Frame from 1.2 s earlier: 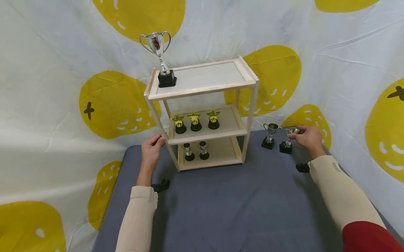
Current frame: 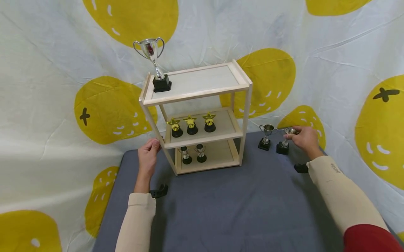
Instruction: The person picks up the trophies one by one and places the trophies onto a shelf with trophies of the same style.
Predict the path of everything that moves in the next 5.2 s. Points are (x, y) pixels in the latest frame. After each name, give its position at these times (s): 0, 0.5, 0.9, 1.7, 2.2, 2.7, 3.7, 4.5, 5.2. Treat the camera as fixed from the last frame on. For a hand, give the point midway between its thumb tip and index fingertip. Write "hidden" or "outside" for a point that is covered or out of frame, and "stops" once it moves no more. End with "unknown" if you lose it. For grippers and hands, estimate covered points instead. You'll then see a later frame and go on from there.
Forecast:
silver cup trophy with black square base: (285, 141) (289, 142) (291, 140) (289, 134) (287, 130) (285, 125) (273, 118) (261, 105) (247, 91)
right hand: (293, 132) (297, 132) (298, 130) (298, 122) (294, 117) (292, 112) (281, 101) (268, 83) (253, 67)

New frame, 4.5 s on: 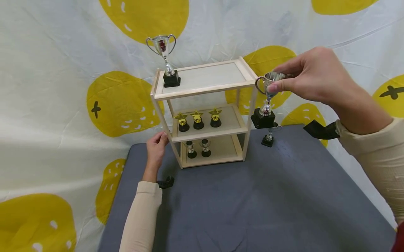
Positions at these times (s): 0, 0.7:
silver cup trophy with black square base: (268, 102) (255, 88)
right hand: (275, 81) (262, 65)

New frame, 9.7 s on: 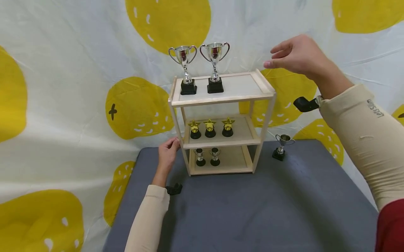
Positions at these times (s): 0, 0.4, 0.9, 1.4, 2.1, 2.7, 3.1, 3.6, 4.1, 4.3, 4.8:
silver cup trophy with black square base: (282, 147) (282, 147) (282, 147) (282, 147) (283, 145) (286, 143) (294, 132) (302, 116) (306, 98) (306, 92) (303, 82)
right hand: (273, 57) (292, 85) (297, 122) (288, 137) (288, 137) (292, 132) (298, 122) (308, 101) (315, 81) (314, 76) (311, 65)

